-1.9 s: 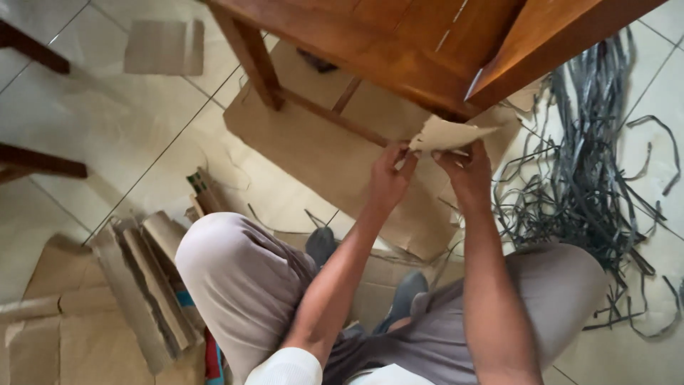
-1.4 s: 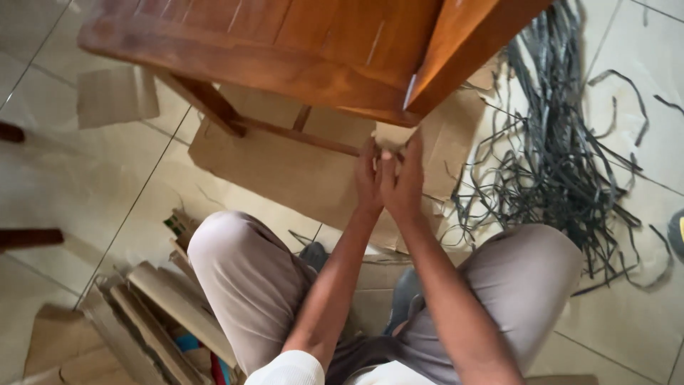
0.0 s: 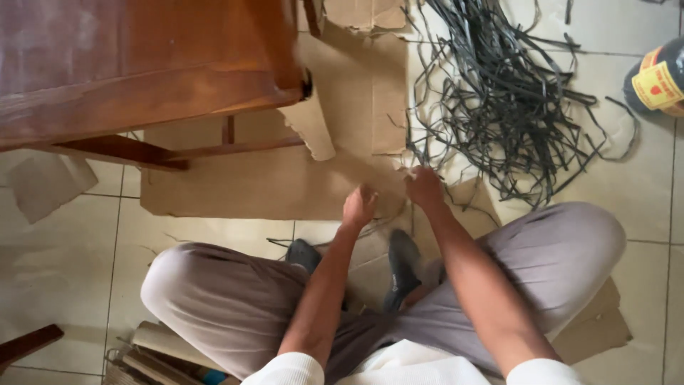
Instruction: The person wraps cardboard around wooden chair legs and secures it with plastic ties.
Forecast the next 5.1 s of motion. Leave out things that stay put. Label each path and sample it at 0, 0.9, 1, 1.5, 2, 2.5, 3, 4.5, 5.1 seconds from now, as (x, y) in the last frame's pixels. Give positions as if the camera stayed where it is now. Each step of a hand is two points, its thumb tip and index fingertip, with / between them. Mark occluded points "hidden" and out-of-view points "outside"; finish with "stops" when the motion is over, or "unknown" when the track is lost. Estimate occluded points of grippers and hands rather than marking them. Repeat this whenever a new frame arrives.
torn cardboard piece: (310, 126) (310, 126) (310, 126) (310, 126) (310, 126) (296, 105) (290, 104) (273, 123) (271, 108)
black plastic tie: (410, 160) (422, 124) (428, 122) (407, 137) (363, 141) (337, 36) (302, 85) hidden (250, 122)
left hand: (375, 193)/(371, 188) (378, 200)/(377, 191) (379, 198)/(376, 190) (386, 152)/(393, 145) (343, 139)/(348, 137) (304, 115)/(254, 98) (307, 105)/(293, 84) (240, 99)/(243, 90) (262, 122)/(270, 121)
right hand: (403, 176)/(411, 169) (441, 135)/(439, 134) (447, 126)/(450, 121) (431, 121)/(431, 121) (379, 143)/(382, 149) (359, 51)/(346, 47) (289, 106)/(283, 73) (264, 109)/(268, 77) (269, 113)/(271, 82)

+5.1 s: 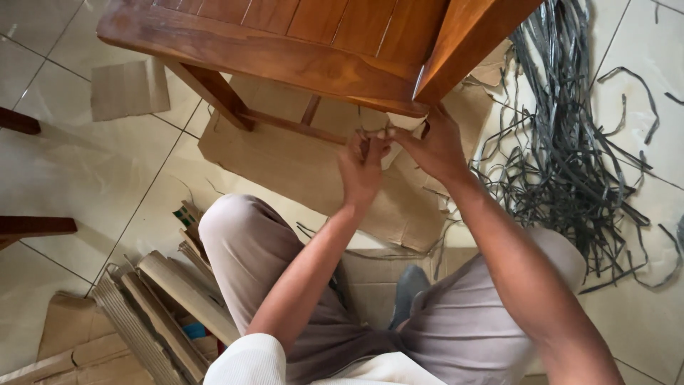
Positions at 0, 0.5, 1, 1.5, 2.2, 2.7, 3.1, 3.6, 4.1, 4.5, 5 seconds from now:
black plastic tie: (369, 130) (407, 145) (402, 147) (402, 140) (402, 144) (398, 139) (403, 134) (403, 137) (404, 135) stops
left hand: (379, 135)/(385, 136) (395, 153)/(396, 146) (409, 165)/(406, 160) (398, 157)/(396, 142) (394, 153)/(396, 151) (394, 141)/(398, 145) (392, 149)/(400, 141) (387, 149)/(387, 145) (385, 151)/(385, 153) (386, 139)/(392, 146) (395, 151)/(399, 151)
right hand: (393, 131)/(407, 105) (421, 137)/(418, 134) (410, 144)/(407, 145) (408, 146)/(405, 145) (411, 149)/(406, 140) (412, 146)/(410, 141) (413, 142)/(414, 137) (419, 142)/(418, 135) (424, 127)/(424, 126) (431, 122)/(433, 118) (425, 141)/(421, 135)

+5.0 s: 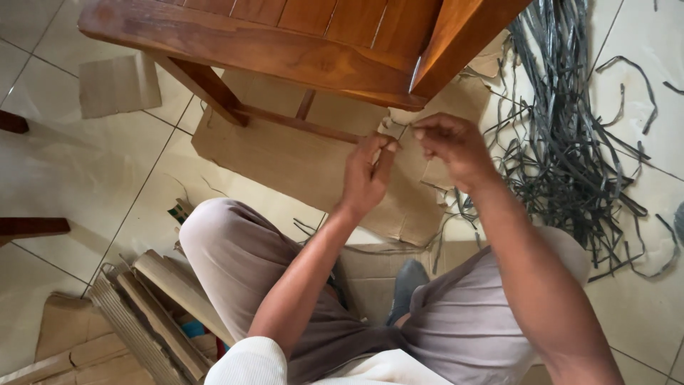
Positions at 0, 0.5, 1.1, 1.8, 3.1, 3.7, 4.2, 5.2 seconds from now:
left hand: (389, 147)/(393, 147) (385, 134)/(393, 127) (390, 138)/(396, 127) (396, 138)/(400, 127) (389, 137)/(390, 125) (390, 130)/(390, 129) (386, 123)/(388, 126) (387, 150)/(387, 144)
right hand: (420, 135)/(415, 130) (400, 138)/(400, 132) (409, 140)/(408, 133) (411, 141)/(410, 134) (407, 145)/(403, 136) (410, 143)/(410, 137) (410, 141)/(409, 140) (402, 167)/(403, 159)

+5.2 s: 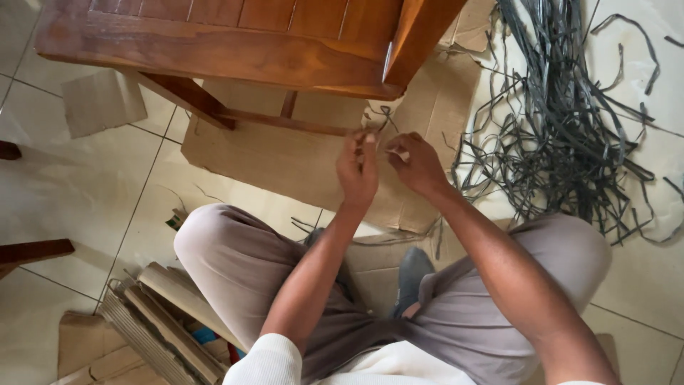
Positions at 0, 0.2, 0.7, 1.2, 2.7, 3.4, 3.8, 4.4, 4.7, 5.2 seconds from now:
black plastic tie: hidden hidden (460, 179) (477, 170) (412, 80) (403, 99) (390, 115) (383, 139) stops
left hand: (371, 139)/(371, 133) (389, 158)/(389, 157) (401, 206)/(401, 204) (404, 206)/(403, 204) (359, 92)/(361, 85) (366, 120)/(369, 118) (372, 121)/(374, 116) (376, 132)/(375, 135) (378, 130)/(379, 133) (381, 134)/(384, 132)
right hand: (390, 155)/(391, 147) (410, 173)/(410, 167) (448, 199)/(458, 190) (479, 178)/(482, 173) (410, 86)/(407, 76) (411, 104)/(411, 102) (396, 128)/(396, 127) (388, 147)/(391, 143) (389, 154)/(389, 147) (389, 143)/(395, 136)

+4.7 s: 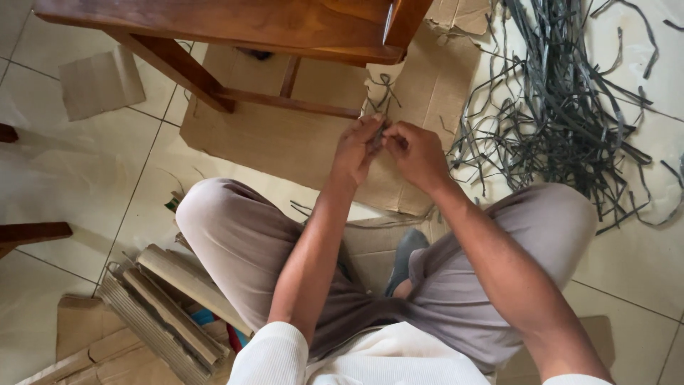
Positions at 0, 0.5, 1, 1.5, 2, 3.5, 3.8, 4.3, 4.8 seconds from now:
black plastic tie: (381, 130) (381, 127) (382, 112) (381, 111) (384, 108) (374, 102) (383, 101) stops
left hand: (376, 117)/(377, 120) (380, 121)/(382, 119) (380, 127)/(382, 119) (365, 113)/(375, 116) (377, 119)/(378, 117) (355, 118)/(355, 114) (363, 123)/(365, 119) (368, 130)/(373, 121) (368, 113)/(372, 110)
right hand: (387, 140)/(387, 133) (387, 129)/(393, 121) (395, 123)/(390, 112) (391, 117)/(389, 113) (394, 114)/(393, 108) (394, 89)/(398, 89) (402, 89)/(404, 87) (391, 111)/(388, 105) (384, 113)/(381, 106)

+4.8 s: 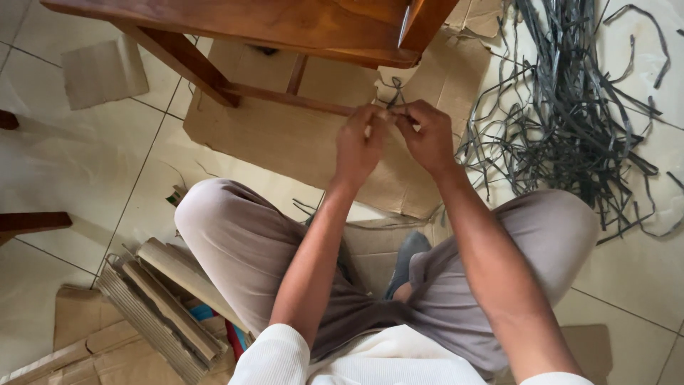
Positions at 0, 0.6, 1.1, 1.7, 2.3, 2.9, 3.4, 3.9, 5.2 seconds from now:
left hand: (379, 117)/(384, 114) (384, 112)/(385, 108) (385, 108)/(384, 107) (384, 108)/(383, 108) (384, 114)/(384, 106) (382, 102)/(382, 98) (383, 106)/(384, 98) (383, 120)/(386, 109) (394, 161)/(396, 164)
right hand: (395, 117)/(393, 110) (398, 118)/(394, 112) (398, 116)/(400, 111) (397, 114)/(393, 106) (396, 118)/(392, 112) (398, 118)/(395, 114) (391, 124)/(388, 124) (396, 137)/(392, 134) (425, 157)/(424, 139)

